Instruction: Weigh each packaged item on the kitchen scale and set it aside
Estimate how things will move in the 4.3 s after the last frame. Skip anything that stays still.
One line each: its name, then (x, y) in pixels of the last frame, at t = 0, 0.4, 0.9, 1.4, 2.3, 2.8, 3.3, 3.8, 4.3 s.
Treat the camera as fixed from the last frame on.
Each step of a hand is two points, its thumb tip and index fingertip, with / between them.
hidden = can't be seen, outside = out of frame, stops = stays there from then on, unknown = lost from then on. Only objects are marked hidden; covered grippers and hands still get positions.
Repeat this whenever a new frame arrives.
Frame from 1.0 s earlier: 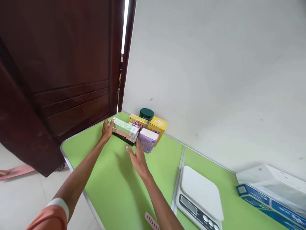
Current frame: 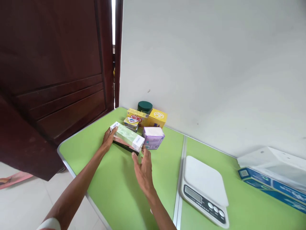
light green and white toothpaste box: (127, 136) (130, 136) (211, 175) (208, 176) (216, 176) (299, 188) (286, 187) stops
left hand: (116, 126)/(116, 126) (117, 126)/(115, 122) (192, 172)/(182, 154) (177, 162)/(169, 151) (217, 188)/(196, 159) outside/(272, 167) outside/(257, 178) (117, 133)/(106, 129) (113, 134)/(111, 133)
right hand: (134, 152)/(141, 143) (135, 152)/(145, 141) (238, 199)/(236, 185) (275, 217)/(248, 200) (276, 220)/(263, 199) outside outside (145, 160)/(147, 149) (134, 153)/(142, 142)

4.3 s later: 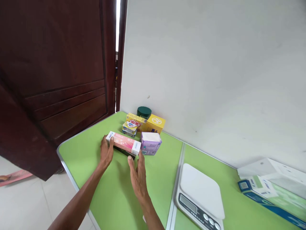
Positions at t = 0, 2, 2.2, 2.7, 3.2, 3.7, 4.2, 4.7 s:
pink and white toothpaste box: (123, 143) (206, 187) (208, 187) outside outside stops
black and silver R&O box: (123, 151) (123, 151) (123, 151) (123, 151) (123, 151) (123, 151) (124, 146) (145, 161)
left hand: (111, 137)/(110, 135) (177, 179)/(169, 160) (184, 188)/(176, 165) (293, 217)/(256, 172) outside/(268, 164) (192, 206)/(184, 176) (116, 141)/(111, 136) (131, 160)/(125, 150)
right hand: (130, 156)/(140, 146) outside/(244, 215) (247, 229)/(239, 210) outside outside (218, 210)/(216, 190) (127, 157)/(136, 149) (155, 176)/(167, 164)

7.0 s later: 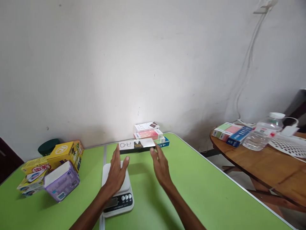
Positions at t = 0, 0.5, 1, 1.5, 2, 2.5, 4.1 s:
black and silver R&O box: (137, 145) (149, 129) stops
purple and white soft pack: (62, 181) (62, 181) (62, 181) (59, 183) (79, 177) (109, 171) (118, 165)
left hand: (127, 155)/(118, 144) (141, 135)/(132, 129) (90, 198)/(84, 180) (63, 193)/(50, 188) (84, 199)/(74, 181) (97, 189)/(88, 174) (111, 181)/(110, 165)
right hand: (151, 147)/(152, 140) (160, 130)/(163, 128) (106, 187)/(108, 170) (62, 182)/(64, 180) (78, 192)/(87, 171) (133, 175)/(135, 166) (116, 178)/(127, 155)

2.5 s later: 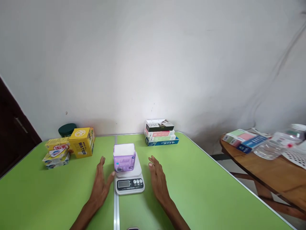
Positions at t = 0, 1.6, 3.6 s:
purple and white soft pack: (124, 158) (131, 154) (176, 147)
left hand: (114, 171)/(105, 158) (133, 165)/(129, 152) (46, 158)/(42, 156)
right hand: (148, 164)/(148, 157) (134, 163)/(144, 145) unknown

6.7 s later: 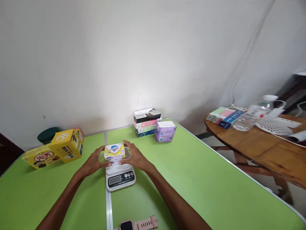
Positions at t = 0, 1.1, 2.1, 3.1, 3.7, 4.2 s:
yellow and white soap multipack: (115, 153) (144, 139) (146, 137) stops
yellow WATER carton: (68, 145) (68, 145) (68, 145) (58, 168) (99, 153) (114, 150)
left hand: (111, 163)/(108, 147) (141, 146)/(142, 139) (73, 168)/(64, 162) (63, 182)/(59, 180) (101, 168)/(95, 166) (107, 162)/(103, 155)
right hand: (119, 163)/(121, 142) (149, 144)/(151, 135) (104, 161)/(107, 156) (60, 185)/(70, 158) (101, 170)/(108, 142) (121, 157)/(125, 139)

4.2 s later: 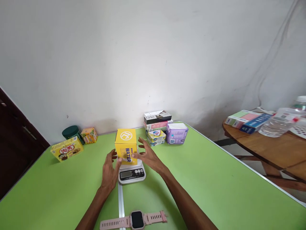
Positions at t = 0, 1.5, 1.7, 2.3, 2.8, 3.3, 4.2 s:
yellow WATER carton: (126, 146) (150, 144) (170, 146) (184, 143) stops
yellow cream puff snack box: (67, 149) (67, 149) (67, 149) (67, 149) (67, 149) (70, 150) (118, 151)
left hand: (119, 157)/(115, 151) (152, 162)/(142, 145) (172, 164)/(160, 145) (183, 166)/(167, 146) (78, 156)/(61, 159) (72, 154)/(60, 156) (117, 162)/(104, 152)
right hand: (132, 152)/(136, 137) (157, 155)/(157, 146) (176, 156)/(175, 148) unknown

